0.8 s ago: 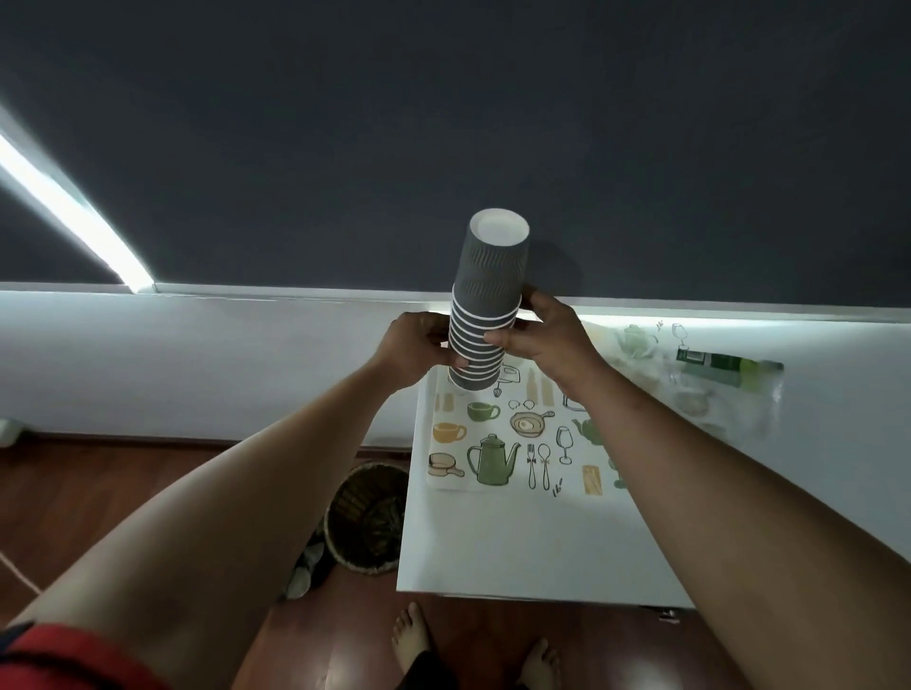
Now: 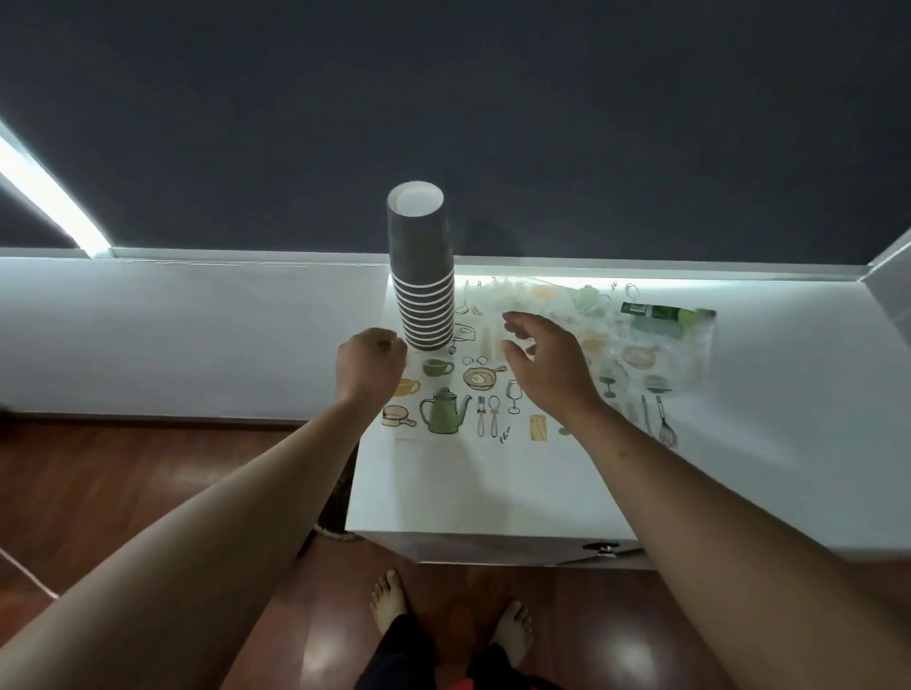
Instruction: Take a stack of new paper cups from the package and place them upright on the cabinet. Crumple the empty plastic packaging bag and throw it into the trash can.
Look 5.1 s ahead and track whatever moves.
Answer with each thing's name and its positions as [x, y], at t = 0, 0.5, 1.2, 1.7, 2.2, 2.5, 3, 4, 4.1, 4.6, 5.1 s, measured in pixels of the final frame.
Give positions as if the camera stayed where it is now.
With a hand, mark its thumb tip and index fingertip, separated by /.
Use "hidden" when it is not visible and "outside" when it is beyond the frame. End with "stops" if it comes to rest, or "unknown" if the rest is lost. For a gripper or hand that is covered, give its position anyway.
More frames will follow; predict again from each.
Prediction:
clear plastic bag with green label: [619, 336] [619, 336] [628, 353] [608, 318] [618, 326] [626, 323] [658, 353] [681, 337] [675, 329] [548, 398] [237, 419]
left hand: [401, 349]/[404, 361] [558, 333]/[546, 368] [577, 347]/[586, 351] [558, 295]/[555, 317] [554, 296]/[558, 308] [581, 316]/[577, 305] [626, 307]/[610, 330] [617, 316]/[633, 302] [613, 309]/[618, 296] [477, 349]/[494, 365] [240, 412]/[247, 405]
right hand: [513, 345]/[512, 316] [678, 333]/[696, 297] [644, 318]/[639, 345] [613, 320]/[616, 325] [632, 328]/[636, 329] [642, 325]/[641, 319] [706, 326]/[676, 309] [684, 341]/[695, 343] [678, 331]/[690, 333] [578, 363]/[554, 355] [330, 402]/[332, 376]

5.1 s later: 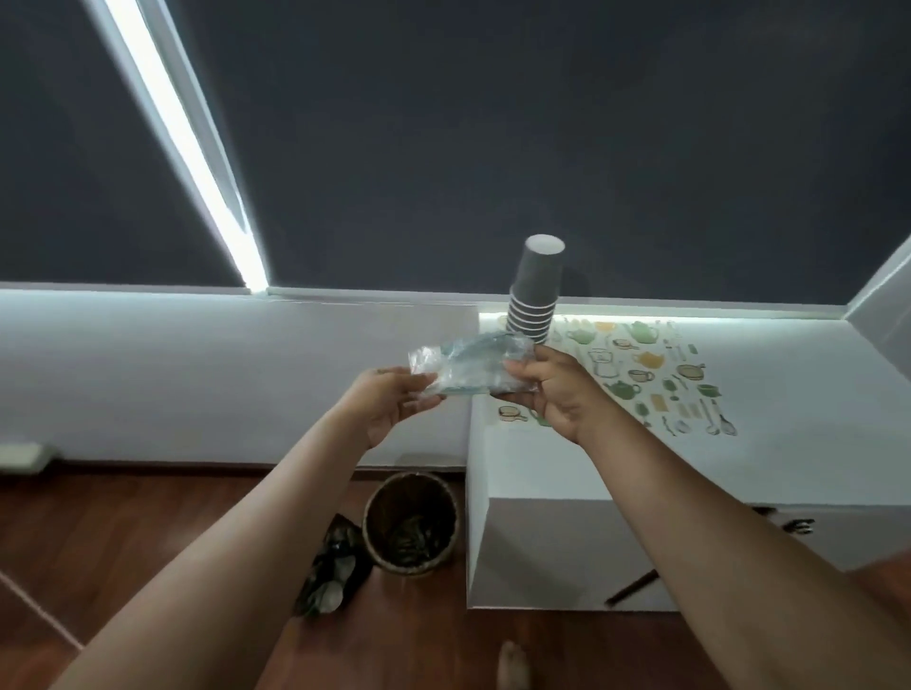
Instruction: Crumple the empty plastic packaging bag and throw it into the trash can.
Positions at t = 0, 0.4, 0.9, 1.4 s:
clear plastic bag with green label: [471, 366] [376, 363] [378, 442] [397, 504]
left hand: [433, 382]/[430, 381] [351, 379]/[343, 382] [354, 458]/[358, 454] [379, 522]/[376, 522]
right hand: [504, 371]/[500, 356] [419, 363]/[414, 360] [405, 435]/[408, 436] [421, 491]/[424, 493]

